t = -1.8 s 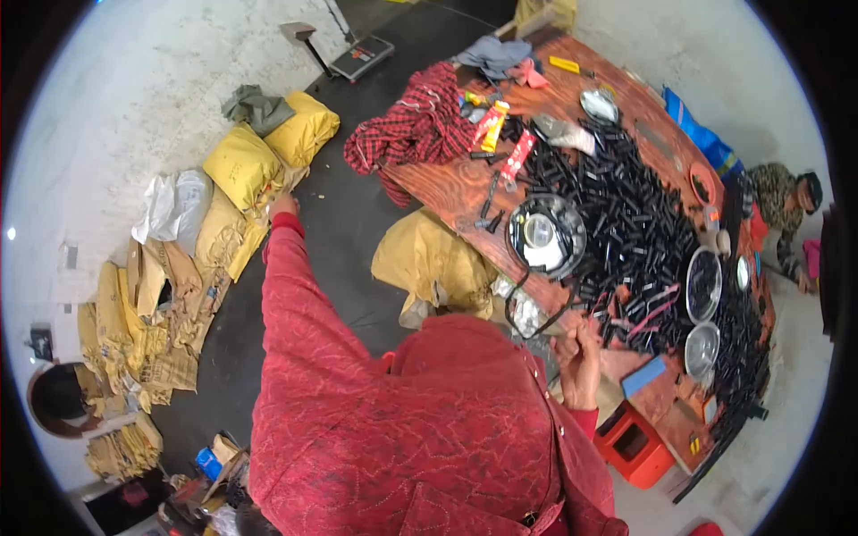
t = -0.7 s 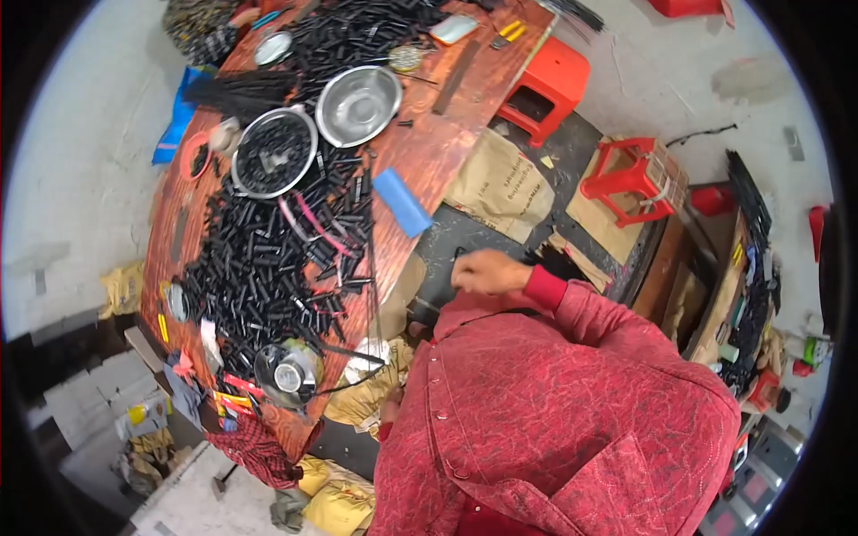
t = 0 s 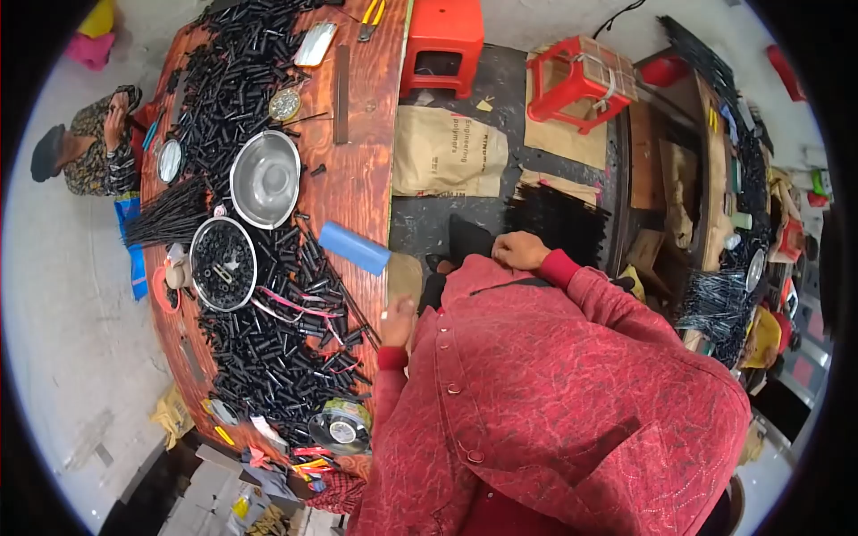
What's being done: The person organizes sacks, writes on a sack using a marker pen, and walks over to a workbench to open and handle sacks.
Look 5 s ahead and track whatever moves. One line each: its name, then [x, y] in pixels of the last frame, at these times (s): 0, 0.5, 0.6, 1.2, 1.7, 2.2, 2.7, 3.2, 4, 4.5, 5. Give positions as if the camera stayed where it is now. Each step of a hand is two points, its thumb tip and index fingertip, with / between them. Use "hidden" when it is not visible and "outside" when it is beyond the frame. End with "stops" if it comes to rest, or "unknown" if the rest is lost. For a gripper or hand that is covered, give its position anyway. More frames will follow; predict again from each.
empty beige paper sack: [448, 153] [448, 153] [448, 153] [448, 153] [429, 133] [436, 149] [462, 118] [491, 113] [446, 143] [425, 160] [489, 149]
left hand: [409, 304]/[407, 295] [401, 188]/[401, 182] [396, 156]/[399, 152] [400, 126]/[400, 118] [407, 130]/[394, 121] [396, 127]/[399, 117] [396, 118]/[397, 107] [446, 152]/[435, 122] [476, 168]/[454, 170] [446, 124]/[446, 129] [457, 155]/[457, 153]
right hand: [498, 254]/[499, 257] [505, 213]/[505, 219] [503, 198]/[504, 203] [485, 110]/[486, 113] [457, 122]/[458, 112] [467, 159]/[466, 155] [469, 135]/[464, 130] [529, 140]/[525, 140] [456, 72]/[440, 70] [506, 111]/[503, 107] [527, 125]/[529, 114]

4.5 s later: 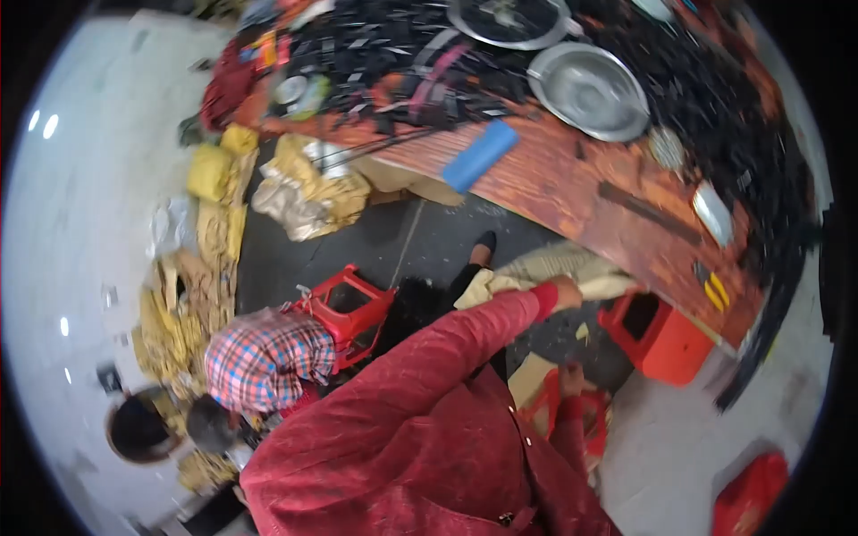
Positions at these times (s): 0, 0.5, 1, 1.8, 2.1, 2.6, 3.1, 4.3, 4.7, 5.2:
empty beige paper sack: [547, 271] [533, 332] [515, 344] [600, 394] [607, 423] [554, 401] [570, 350] [331, 237] [242, 254] [214, 221]
left hand: [574, 307]/[570, 303] [540, 302]/[542, 302] [508, 299]/[507, 303] [509, 313]/[513, 317] [574, 290]/[560, 293] [472, 356]/[487, 361] [492, 325]/[492, 316] [316, 272]/[311, 266] [226, 265]/[224, 263] [185, 220]/[181, 219]
right hand: [563, 365]/[568, 363] [542, 377]/[552, 382] [542, 390]/[560, 402] [633, 430]/[641, 422] [561, 459]/[562, 444] [585, 446]/[585, 429] [568, 368]/[555, 356] [297, 262]/[290, 258] [231, 250]/[232, 239] [293, 195]/[298, 196]

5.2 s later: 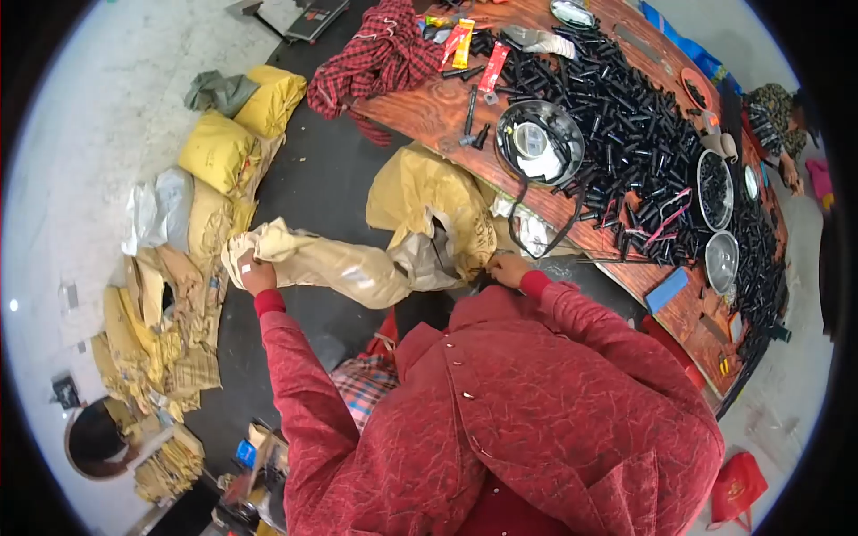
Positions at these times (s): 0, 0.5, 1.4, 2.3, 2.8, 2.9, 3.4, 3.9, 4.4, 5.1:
empty beige paper sack: [322, 264] [342, 190] [366, 142] stops
yellow sack with black Chinese lettering: [429, 214] [429, 214] [429, 214] [443, 227] [440, 229] [440, 223] [419, 212] [377, 186] [354, 194] [356, 268]
left hand: [262, 251]/[251, 246] [279, 169]/[278, 165] [357, 157]/[364, 149] [436, 224]/[464, 220] [464, 200]/[463, 194] [463, 196]/[464, 190] [419, 170]/[424, 177] [360, 131]/[366, 134] [327, 123]/[338, 131] [328, 204]/[334, 212]
right hand: [492, 269]/[489, 267] [450, 280]/[449, 278] [403, 313]/[400, 311] [438, 281]/[440, 293] [450, 277]/[444, 295] [439, 268]/[430, 272] [389, 252]/[382, 256] [335, 232]/[327, 235] [292, 250]/[290, 250] [313, 359]/[309, 355]

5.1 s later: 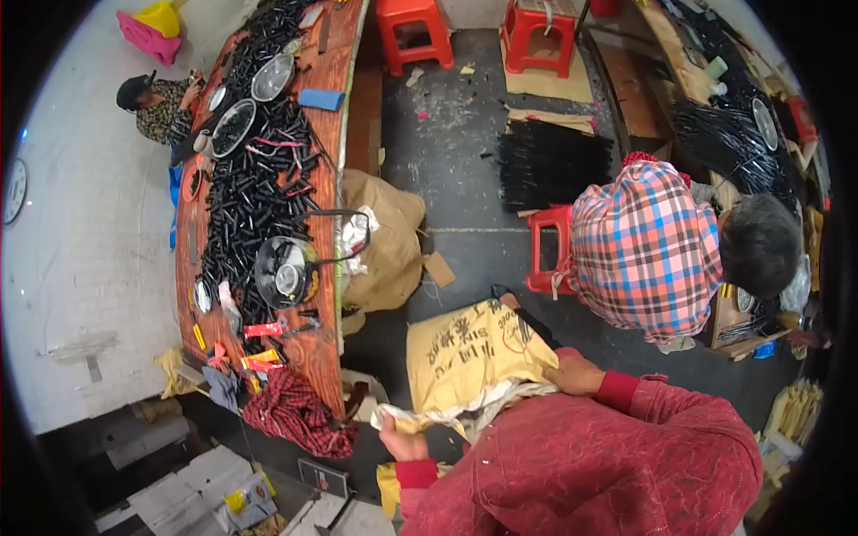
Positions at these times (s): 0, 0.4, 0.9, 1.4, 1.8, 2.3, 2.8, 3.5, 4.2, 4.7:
yellow sack with black Chinese lettering: [472, 359] [506, 311] [474, 301] [468, 299] [471, 277] [483, 192] [425, 111] [424, 55] [413, 19] [419, 41]
left hand: [381, 414]/[389, 406] [426, 344]/[433, 336] [378, 319]/[385, 311] [375, 286]/[385, 282] [390, 244]/[399, 242] [405, 154]/[417, 151] [343, 97]/[352, 95] [357, 45]/[364, 47] [359, 13]/[365, 15] [406, 52]/[401, 56]
right hand: [545, 371]/[553, 374] [591, 347]/[593, 356] [547, 343]/[553, 359] [531, 370]/[532, 383] [518, 366]/[513, 376] [544, 269]/[540, 286] [488, 133]/[491, 156] [483, 43]/[490, 59] outside/[463, 13] [439, 6]/[451, 13]

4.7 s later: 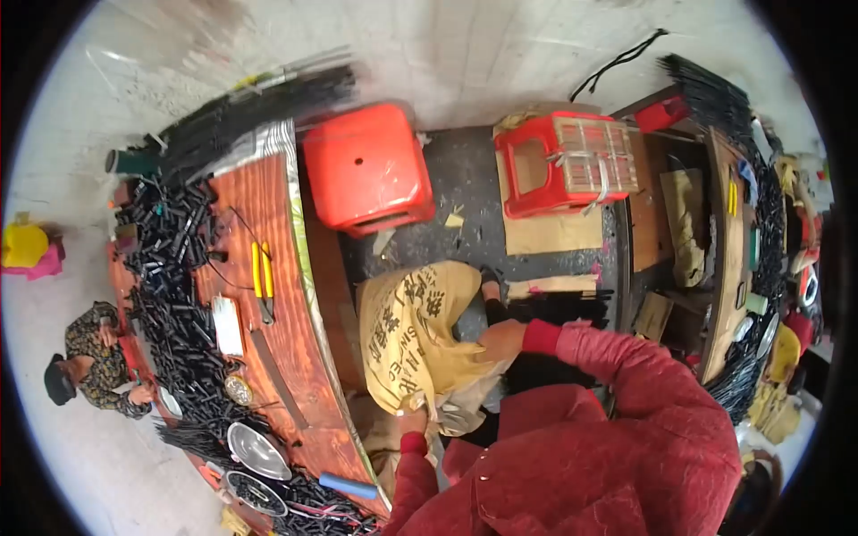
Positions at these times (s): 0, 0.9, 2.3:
yellow sack with black Chinese lettering: [422, 335] [423, 356] [423, 362]
plain red plastic stool: [369, 169] [355, 195] [483, 216]
left hand: [421, 401]/[410, 394] [421, 431]/[415, 430] [412, 425]/[408, 423]
right hand: [476, 360]/[492, 351] [387, 193]/[399, 175] [529, 213]/[516, 215]

